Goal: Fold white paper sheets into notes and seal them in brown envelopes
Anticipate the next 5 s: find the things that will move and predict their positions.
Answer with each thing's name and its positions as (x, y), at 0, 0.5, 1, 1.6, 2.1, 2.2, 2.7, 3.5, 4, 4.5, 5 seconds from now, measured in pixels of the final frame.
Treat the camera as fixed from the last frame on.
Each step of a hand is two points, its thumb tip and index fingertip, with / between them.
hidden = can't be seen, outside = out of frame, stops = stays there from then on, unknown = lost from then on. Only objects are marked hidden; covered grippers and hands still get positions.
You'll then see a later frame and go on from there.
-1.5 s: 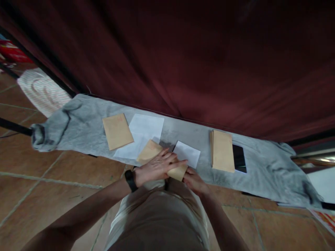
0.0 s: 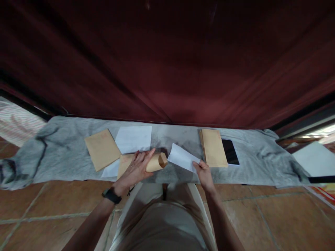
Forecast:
brown paper envelope: (142, 164) (142, 164) (147, 163) (158, 164) (170, 151) (170, 150) (173, 148) (172, 147) stops
folded white paper note: (183, 158) (178, 167) (173, 167) (180, 162) hidden hidden hidden hidden hidden hidden hidden
left hand: (153, 171)/(154, 150) (153, 172)/(155, 152) (159, 173)/(163, 154) (165, 173)/(173, 157) (162, 164)/(157, 156) (166, 164)/(165, 163) (175, 161)/(173, 158) unknown
right hand: (192, 162)/(190, 162) (191, 170)/(184, 167) (180, 166)/(180, 175) (177, 164)/(171, 169) (186, 155)/(182, 160) (186, 155)/(182, 160) (183, 158)/(182, 163) (185, 162)/(183, 161) (181, 167)/(177, 162) (180, 164)/(178, 164) (181, 162)/(179, 162)

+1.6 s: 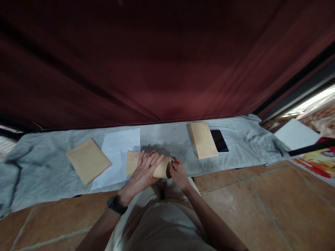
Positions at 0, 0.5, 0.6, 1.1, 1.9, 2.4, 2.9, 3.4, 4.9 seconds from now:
brown paper envelope: (149, 165) (161, 150) (160, 149) (163, 147) (162, 146) stops
left hand: (158, 173)/(163, 156) (153, 164)/(148, 158) (158, 164)/(158, 163) (167, 159)/(164, 156) unknown
right hand: (168, 162)/(164, 168) (177, 152)/(174, 157) (176, 151)/(173, 157) (174, 155)/(174, 160) (177, 159)/(175, 158) (174, 164)/(170, 160) (173, 162)/(171, 161) (174, 159)/(171, 160) (168, 172)/(166, 161)

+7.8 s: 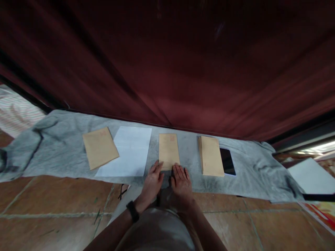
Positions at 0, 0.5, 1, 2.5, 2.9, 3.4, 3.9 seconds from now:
left hand: (160, 174)/(163, 164) (172, 166)/(167, 151) (172, 166)/(170, 165) (180, 152)/(180, 143) (172, 147)/(171, 139) (170, 187)/(170, 171) (169, 187)/(169, 171)
right hand: (173, 178)/(173, 167) (176, 171)/(175, 163) (176, 166)/(173, 170) (168, 179)/(168, 167) (168, 178)/(168, 167) (170, 178)/(169, 167) (180, 178)/(181, 167)

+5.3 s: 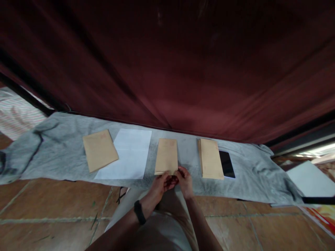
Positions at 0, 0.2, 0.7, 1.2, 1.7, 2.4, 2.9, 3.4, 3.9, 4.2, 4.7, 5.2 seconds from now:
brown paper envelope: (167, 156) (169, 156) (170, 156) (170, 155) (170, 155) (171, 155) (171, 155) (171, 155) (171, 155) (171, 156) (171, 153) (178, 149)
left hand: (171, 172)/(172, 178) (170, 180)/(172, 180) (172, 188)/(174, 173) (171, 187)/(174, 173) (170, 189)/(172, 174) (166, 188)/(171, 176) (165, 188)/(170, 176) (164, 188)/(167, 175) (163, 174)/(162, 168) (162, 172)/(161, 165) (166, 171)/(163, 173) (174, 169)/(174, 171)
right hand: (176, 171)/(176, 168) (179, 171)/(178, 168) (180, 171)/(180, 168) (180, 169)/(181, 168) (182, 173)/(180, 169) (171, 185)/(170, 174) (172, 185)/(171, 175) (171, 185)/(171, 174) (170, 184)/(171, 174) (171, 185)/(171, 174) (171, 182)/(171, 172) (184, 169)/(180, 170)

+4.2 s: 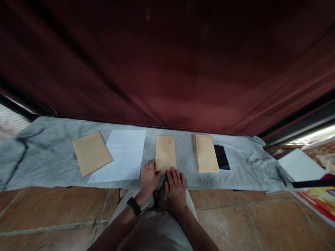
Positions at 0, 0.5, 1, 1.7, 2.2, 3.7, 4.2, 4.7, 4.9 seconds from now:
brown paper envelope: (166, 153) (166, 151) (173, 146) (168, 153) (175, 142) (167, 150) stops
left hand: (158, 170)/(156, 163) (162, 169)/(159, 171) (169, 166)/(169, 169) (166, 172)/(163, 176) (168, 163)/(168, 166) (170, 182)/(171, 170) (170, 186)/(171, 171) (169, 187)/(168, 171) (166, 187)/(166, 171)
right hand: (168, 182)/(167, 171) (167, 180)/(167, 169) (179, 165)/(176, 167) (177, 168)/(179, 172) (184, 164)/(181, 162) (173, 169)/(171, 170) (171, 178)/(168, 169) (172, 179)/(171, 169) (173, 178)/(173, 168)

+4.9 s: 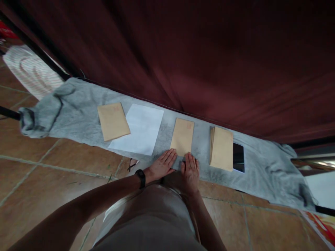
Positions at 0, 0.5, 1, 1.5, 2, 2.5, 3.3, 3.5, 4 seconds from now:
left hand: (174, 169)/(177, 155) (174, 169)/(176, 155) (180, 170)/(183, 157) (178, 169)/(182, 157) (175, 168)/(178, 156) (176, 169)/(180, 155) (176, 168)/(179, 155) stops

